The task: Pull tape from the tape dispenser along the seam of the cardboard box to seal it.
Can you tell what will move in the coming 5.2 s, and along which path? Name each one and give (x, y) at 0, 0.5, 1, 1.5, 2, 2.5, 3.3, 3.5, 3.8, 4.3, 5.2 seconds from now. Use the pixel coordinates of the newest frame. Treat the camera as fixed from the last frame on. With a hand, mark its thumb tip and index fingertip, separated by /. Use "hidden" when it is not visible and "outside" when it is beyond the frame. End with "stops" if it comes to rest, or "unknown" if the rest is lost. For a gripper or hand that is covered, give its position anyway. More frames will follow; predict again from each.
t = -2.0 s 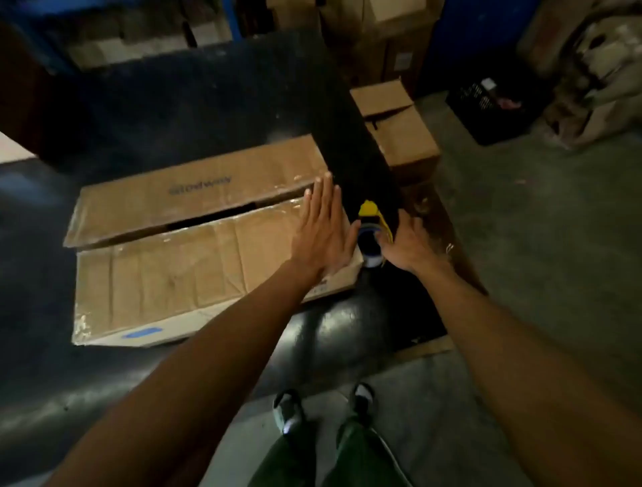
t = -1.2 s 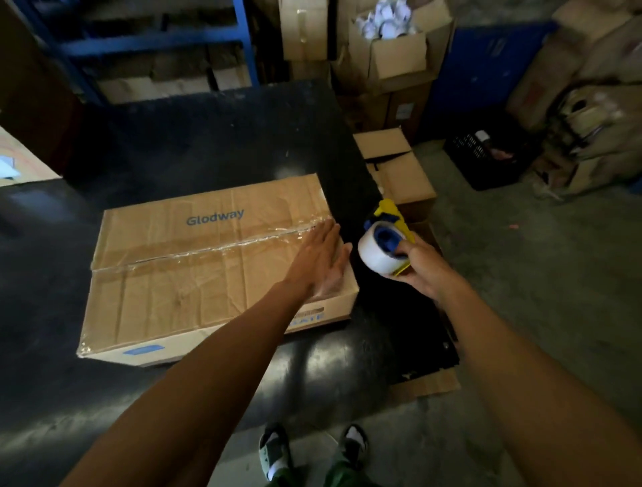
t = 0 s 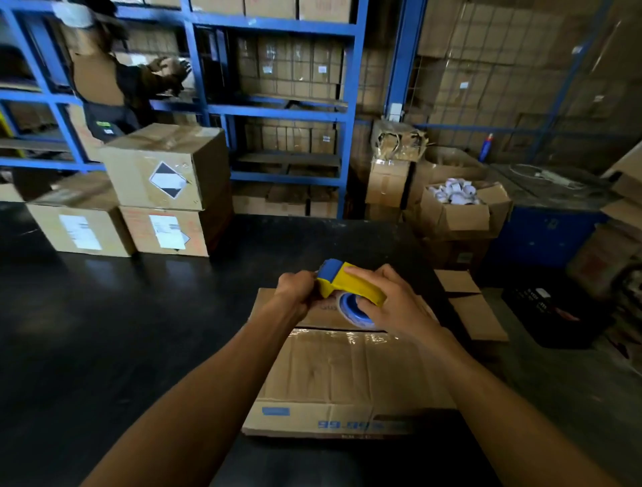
yellow and blue tape dispenser: (351, 291) (332, 294) (311, 318) (310, 322) (309, 322) (308, 325) (337, 329) (336, 329) (336, 330) (375, 332) (389, 335)
left hand: (317, 282)/(322, 280) (246, 284)/(251, 291) (236, 319)/(245, 329) (243, 332)/(249, 344) (267, 332)/(256, 315) (272, 341)/(259, 319) (283, 337)/(271, 315) (313, 351)/(302, 325) (311, 355)/(302, 326) (314, 353)/(302, 324) (362, 365)/(347, 329)
right hand: (359, 299)/(350, 264) (332, 298)/(325, 270) (310, 327)/(299, 308) (309, 327)/(298, 311) (307, 328)/(297, 311) (303, 330)/(293, 312) (336, 335)/(323, 318) (332, 340)/(322, 318) (330, 338)/(321, 320) (369, 342)/(361, 325) (383, 343)/(370, 327)

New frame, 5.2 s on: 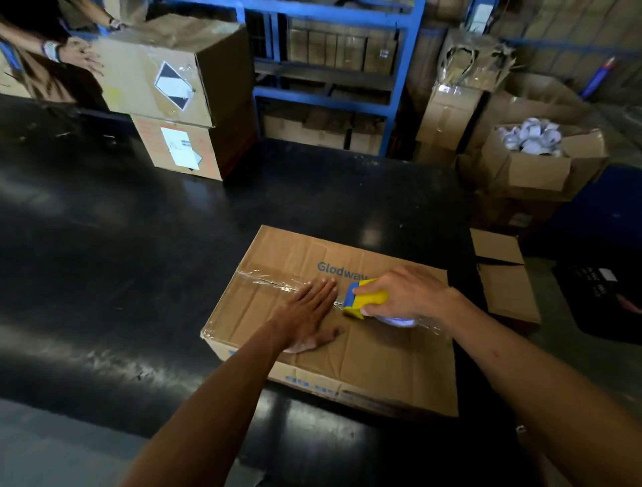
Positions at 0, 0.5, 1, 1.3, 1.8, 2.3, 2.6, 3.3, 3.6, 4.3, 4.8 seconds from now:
Glodway cardboard box: (336, 317) (336, 317) (336, 317) (336, 317) (336, 317) (336, 317) (336, 317) (336, 317) (336, 317) (323, 312) (317, 302)
yellow and blue tape dispenser: (373, 301) (415, 311) (436, 316) (479, 327) (488, 331) (486, 334) (481, 337) (512, 339) (486, 347) (486, 361) (475, 333)
left hand: (340, 324)/(335, 284) (381, 339)/(367, 292) (381, 339)/(369, 293) (397, 344)/(377, 291) (452, 371)/(425, 308) (453, 370)/(426, 307) (462, 356)/(425, 303) (439, 368)/(416, 311) (425, 303)/(423, 310) (403, 382)/(367, 325) (406, 385)/(374, 318)
right hand: (363, 309)/(356, 287) (403, 317)/(393, 296) (426, 323)/(412, 299) (470, 331)/(456, 309) (482, 338)/(465, 312) (484, 350)/(467, 323) (476, 352)/(462, 329) (503, 338)/(497, 315) (482, 355)/(477, 323) (481, 362)/(486, 327) (468, 321)/(474, 298)

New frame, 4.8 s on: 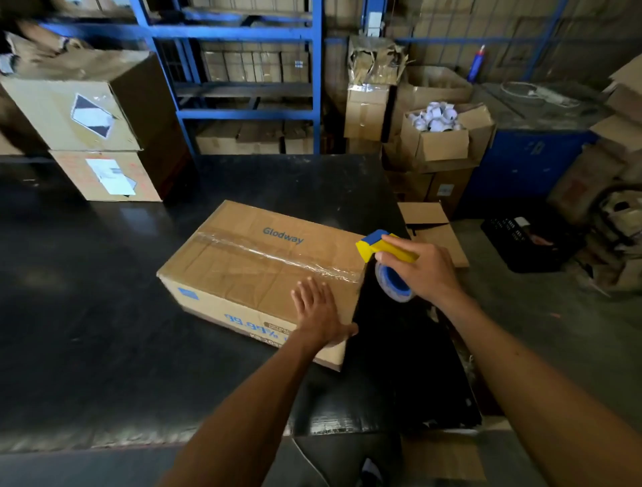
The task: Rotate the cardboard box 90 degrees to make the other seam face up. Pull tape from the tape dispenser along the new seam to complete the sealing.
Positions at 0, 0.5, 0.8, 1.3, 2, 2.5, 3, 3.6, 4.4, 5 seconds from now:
Glodway cardboard box: (269, 279) (322, 270) (318, 267) stops
yellow and blue tape dispenser: (389, 261) (363, 258) (361, 259) (351, 266) (335, 280) (351, 305) (345, 310) (341, 311) (358, 308) (387, 308)
left hand: (356, 326)/(321, 281) (325, 334)/(321, 283) (324, 324)/(324, 281) (292, 244)/(323, 266) (284, 277)/(283, 271) (251, 305)/(253, 302) (251, 320)/(253, 314) (255, 321)/(234, 299) (270, 329)/(280, 303) (347, 319)/(352, 291)
right hand: (380, 252)/(385, 236) (351, 248)/(358, 232) (349, 249)/(354, 232) (348, 280)/(346, 249) (336, 302)/(324, 263) (353, 326)/(337, 296) (350, 335)/(334, 308) (342, 329)/(328, 307) (363, 330)/(344, 304) (394, 333)/(376, 304)

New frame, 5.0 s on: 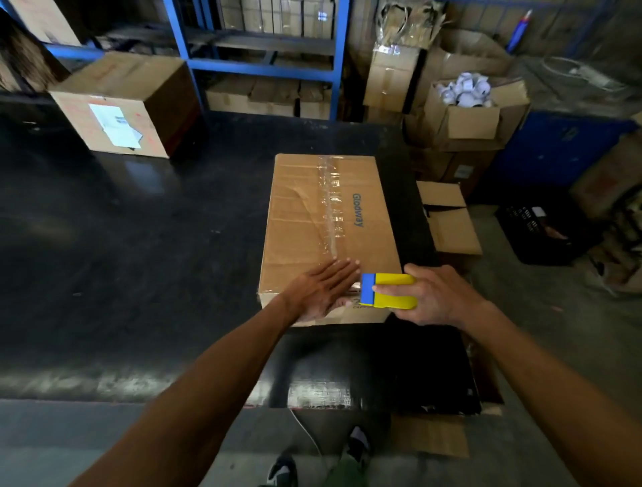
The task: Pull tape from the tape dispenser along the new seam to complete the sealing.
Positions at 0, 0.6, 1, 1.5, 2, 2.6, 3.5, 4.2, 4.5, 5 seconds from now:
Glodway cardboard box: (329, 238) (329, 238) (329, 238) (329, 238) (329, 238) (314, 237) (317, 250) (296, 236) (294, 235) (308, 229)
yellow and blue tape dispenser: (389, 291) (421, 285) (419, 284) (444, 288) (413, 290) (428, 256) (395, 221) (417, 210) (411, 201) (405, 208)
left hand: (345, 299)/(352, 270) (336, 297)/(339, 267) (373, 290)/(375, 261) (371, 294)/(375, 264) (368, 294)/(375, 273) (401, 279)/(383, 246) (317, 302)/(310, 243) (300, 279)/(329, 235) (388, 260)/(343, 226) (334, 292)/(331, 236)
right hand: (395, 317)/(378, 286) (429, 305)/(407, 276) (426, 305)/(404, 276) (453, 310)/(433, 282) (425, 328)/(407, 302) (427, 280)/(417, 255) (389, 241)/(387, 213) (409, 226)/(414, 198) (404, 208)/(410, 185) (398, 210)/(404, 188)

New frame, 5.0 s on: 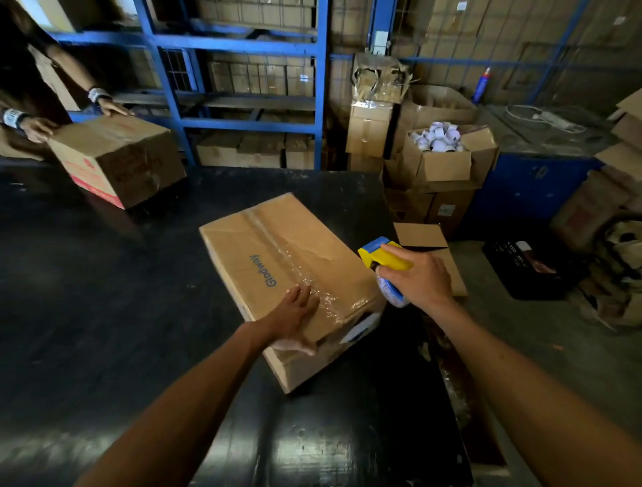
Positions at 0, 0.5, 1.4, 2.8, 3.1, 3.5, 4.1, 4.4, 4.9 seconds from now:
Glodway cardboard box: (293, 283) (300, 292) (305, 289) stops
yellow and blue tape dispenser: (386, 266) (344, 273) (324, 322) (271, 358) (270, 354) (267, 358) (266, 356) (322, 356) (324, 355)
left hand: (317, 351)/(316, 290) (258, 357)/(292, 303) (277, 288)/(302, 305) (227, 344)/(227, 339) (227, 343)/(226, 338) (238, 348)/(228, 310) (219, 365)/(244, 328) (228, 364)/(248, 324) (293, 352)/(300, 322)
right hand: (379, 268)/(386, 245) (339, 272)/(346, 249) (332, 330)/(336, 292) (288, 383)/(276, 357) (287, 382)/(277, 356) (278, 375)/(265, 347) (277, 373)/(265, 343) (335, 368)/(320, 340) (334, 371)/(320, 343)

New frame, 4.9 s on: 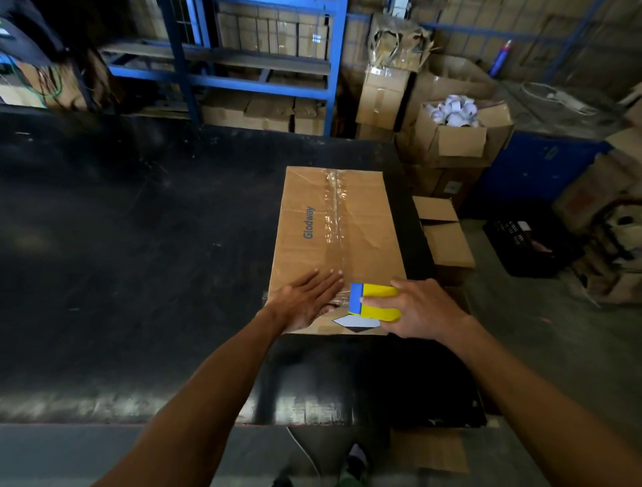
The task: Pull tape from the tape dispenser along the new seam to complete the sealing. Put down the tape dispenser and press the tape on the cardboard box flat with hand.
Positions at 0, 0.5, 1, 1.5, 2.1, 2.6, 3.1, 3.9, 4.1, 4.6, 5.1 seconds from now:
Glodway cardboard box: (336, 249) (336, 249) (336, 249) (336, 249) (336, 249) (336, 249) (336, 249) (326, 242) (312, 240) (314, 243) (312, 250)
yellow and blue tape dispenser: (376, 302) (397, 301) (438, 299) (448, 299) (447, 297) (443, 284) (437, 315) (439, 309) stops
left hand: (331, 305)/(336, 279) (328, 305)/(336, 277) (379, 304)/(384, 280) (376, 304)/(379, 282) (377, 304)/(383, 278) (411, 303)/(418, 287) (417, 297)/(397, 257) (400, 297)/(349, 259) (353, 311)/(324, 257) (295, 291)/(274, 253) (306, 273)/(287, 241)
right hand: (378, 320)/(362, 295) (400, 323)/(380, 299) (440, 321)/(418, 300) (450, 322)/(427, 297) (446, 328)/(429, 305) (431, 300)/(423, 278) (442, 312)/(441, 310) (374, 249)/(370, 229) (349, 263)/(351, 247) (334, 255)/(347, 237) (342, 264)/(362, 245)

